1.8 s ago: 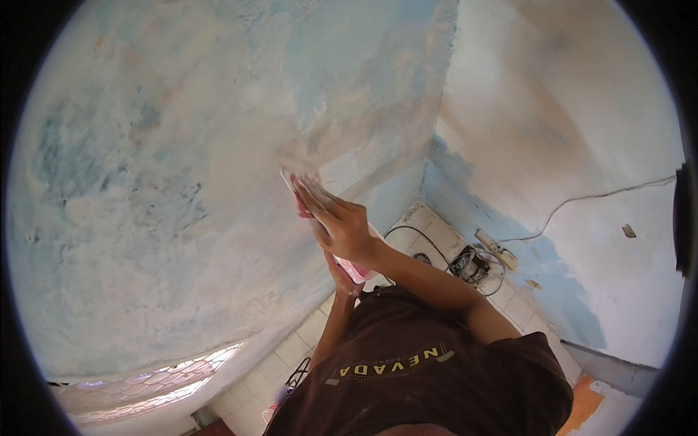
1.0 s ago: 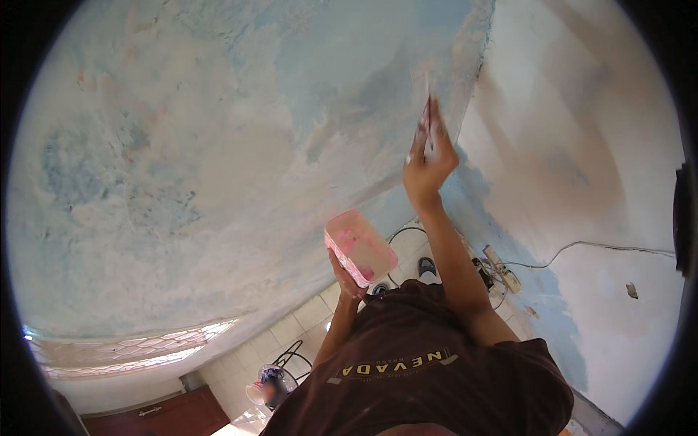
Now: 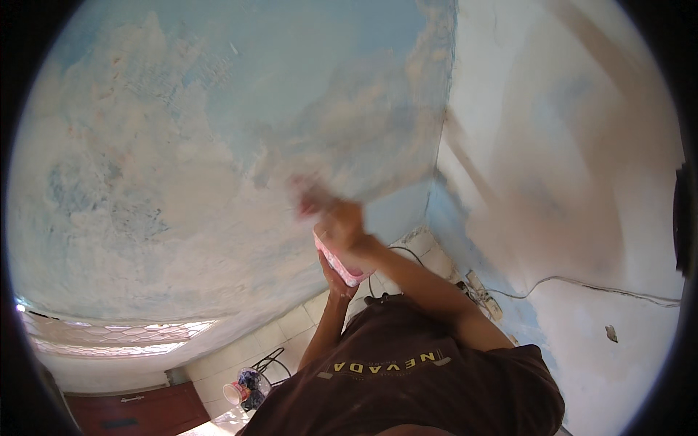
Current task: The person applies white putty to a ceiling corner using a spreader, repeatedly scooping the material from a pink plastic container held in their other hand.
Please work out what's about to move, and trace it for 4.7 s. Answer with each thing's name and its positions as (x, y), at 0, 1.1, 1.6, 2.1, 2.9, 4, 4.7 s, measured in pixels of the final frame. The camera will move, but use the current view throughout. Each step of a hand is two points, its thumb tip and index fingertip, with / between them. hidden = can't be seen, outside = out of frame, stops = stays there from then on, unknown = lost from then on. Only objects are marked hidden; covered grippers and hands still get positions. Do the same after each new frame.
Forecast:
pink plastic putty container: (347, 254) (342, 262) (326, 270) (302, 280) (296, 280) (302, 282) (331, 265)
red putty spreader: (309, 196) (272, 225) (285, 189) (304, 174) (296, 281) (309, 289) (423, 175)
left hand: (319, 251)/(340, 236) (313, 268)/(334, 251) (303, 263)/(326, 252) (274, 271)/(299, 263) (266, 271)/(295, 263) (274, 275)/(302, 263) (299, 256)/(328, 246)
right hand: (320, 221)/(300, 192) (289, 239)/(265, 226) (284, 214)/(281, 185) (303, 189)/(303, 167) (302, 288)/(309, 282) (311, 291)/(321, 279) (427, 187)/(438, 166)

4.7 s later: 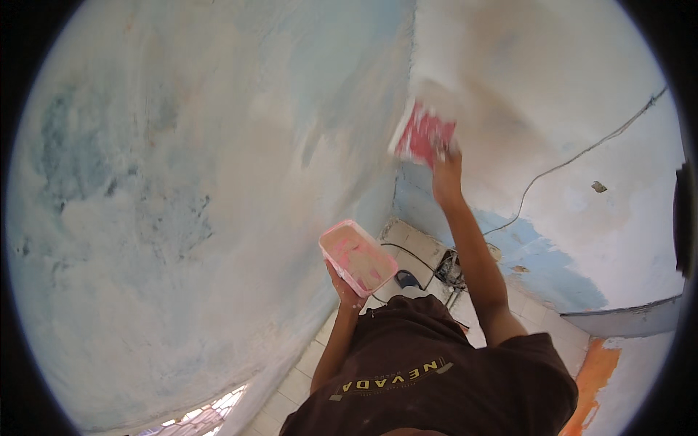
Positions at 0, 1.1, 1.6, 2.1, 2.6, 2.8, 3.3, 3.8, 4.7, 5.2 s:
pink plastic putty container: (359, 257) (360, 261) (359, 259) (356, 236) (351, 245) (350, 249) (348, 257) (348, 252) (346, 279) (336, 295)
red putty spreader: (423, 134) (353, 175) (303, 227) (367, 169) (364, 172) (373, 163) (269, 171) (282, 150) (393, 120) (356, 195)
left hand: (326, 260)/(348, 242) (331, 266)/(349, 248) (332, 273)/(347, 255) (326, 247)/(344, 223) (320, 257)/(339, 233) (319, 261)/(335, 237) (322, 266)/(337, 242) (323, 263)/(337, 241) (323, 288)/(338, 268) (311, 303)/(328, 285)
right hand: (431, 141)/(431, 125) (352, 187)/(347, 158) (322, 240)/(300, 216) (398, 153)/(363, 158) (389, 191)/(372, 195) (389, 168)/(382, 158) (285, 200)/(265, 176) (291, 179)/(278, 147) (384, 125)/(389, 105) (346, 202)/(350, 179)

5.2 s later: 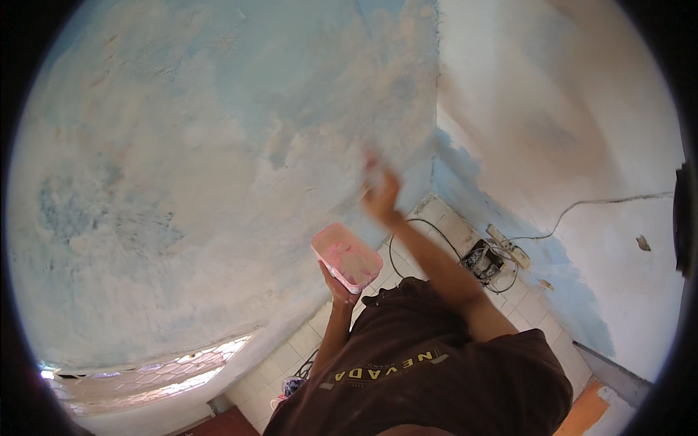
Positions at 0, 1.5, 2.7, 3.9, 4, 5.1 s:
pink plastic putty container: (347, 257) (358, 247) (362, 246) (359, 239) stops
red putty spreader: (372, 169) (403, 80) (358, 95) (377, 141) (379, 144) (442, 61)
left hand: (320, 261)/(342, 245) (335, 245)/(354, 233) (337, 248)/(359, 233) (334, 241)/(357, 225) stops
right hand: (361, 174)/(366, 151) (391, 97)/(406, 68) (350, 129)/(357, 100) (388, 160)/(385, 136) (391, 163)/(389, 139) (434, 73)/(441, 51)

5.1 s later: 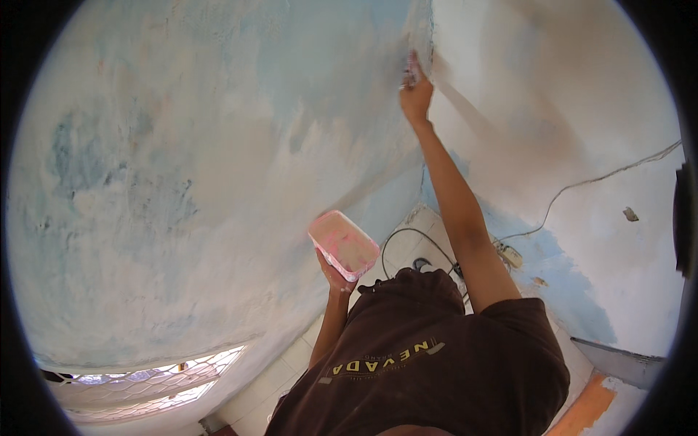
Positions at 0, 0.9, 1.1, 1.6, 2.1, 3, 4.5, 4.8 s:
pink plastic putty container: (344, 245) (330, 282) (331, 284) (336, 273) (328, 297) (328, 314) (341, 287) (343, 285)
red putty spreader: (411, 71) (319, 212) (407, 163) (342, 202) (399, 162) (337, 225) (431, 119) (377, 179)
left hand: (318, 247)/(338, 232) (308, 281)/(328, 267) (309, 279)/(330, 267) (314, 273)/(333, 261) (308, 298)/(324, 287) (313, 310)/(329, 300) (321, 288)/(338, 278) (323, 284)/(340, 273)
right hand: (405, 83)/(410, 61) (330, 216)/(329, 195) (410, 162)/(410, 157) (351, 205)/(350, 182) (395, 166)/(401, 154) (339, 232)/(342, 212) (429, 126)/(432, 113) (381, 185)/(378, 168)

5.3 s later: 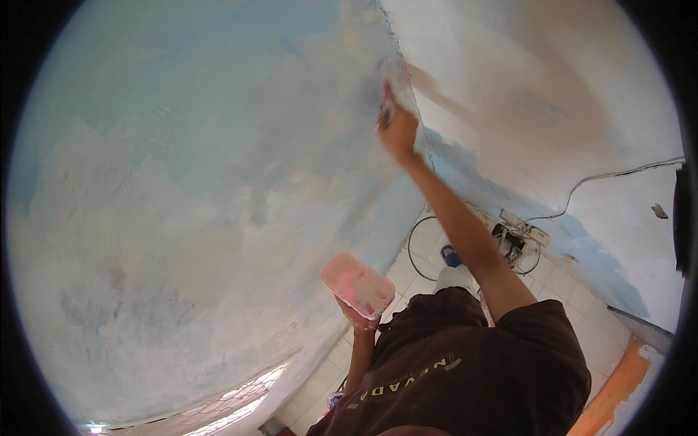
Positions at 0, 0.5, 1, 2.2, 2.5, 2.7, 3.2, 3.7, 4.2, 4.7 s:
pink plastic putty container: (358, 286) (360, 285) (361, 285) (361, 285) (364, 283) (364, 281) (344, 297) (347, 315) (348, 313) (358, 313)
red putty spreader: (387, 101) (408, 78) (323, 217) (291, 257) (417, 24) (307, 145) (360, 295) (342, 313) (343, 322) (358, 324)
left hand: (338, 290)/(353, 273) (336, 288)/(354, 269) (335, 289)/(354, 272) (335, 290)/(353, 271) (335, 291)/(352, 271) (335, 289)/(351, 269) (315, 309)/(328, 278) (324, 321)/(336, 292) (334, 317)/(337, 297) (329, 316)/(348, 292)
right hand: (382, 118)/(385, 90) (403, 85)/(402, 62) (344, 218)/(322, 201) (319, 252)/(293, 236) (398, 49)/(398, 18) (317, 171)/(306, 143) (366, 295)/(369, 284) (351, 317)/(345, 304) (351, 328)/(345, 311) (360, 324)/(360, 312)

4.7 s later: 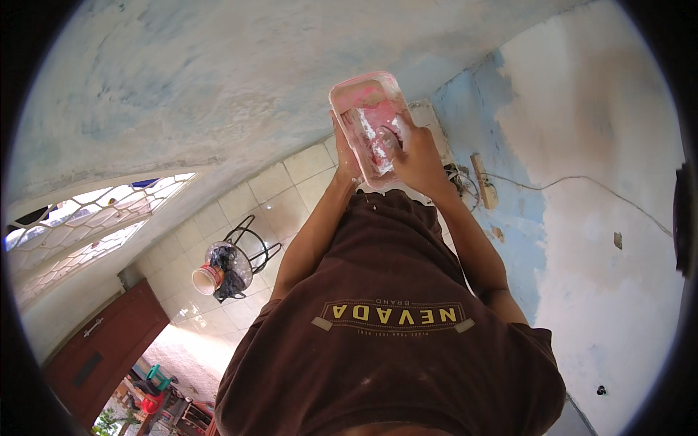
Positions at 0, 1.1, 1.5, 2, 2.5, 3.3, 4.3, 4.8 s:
pink plastic putty container: (372, 128) (403, 104) (410, 105) (433, 99) (437, 94) (441, 81) (441, 85) (407, 106)
red putty spreader: (378, 135) hidden outside outside outside (554, 4) (547, 29) (439, 6)
left hand: (331, 112)/(374, 98) (373, 87)/(401, 81) (383, 87)/(408, 82) (410, 81)/(431, 79) (420, 75)/(439, 76) (423, 64)/(442, 64) (422, 67)/(443, 68) (383, 87)/(405, 85)

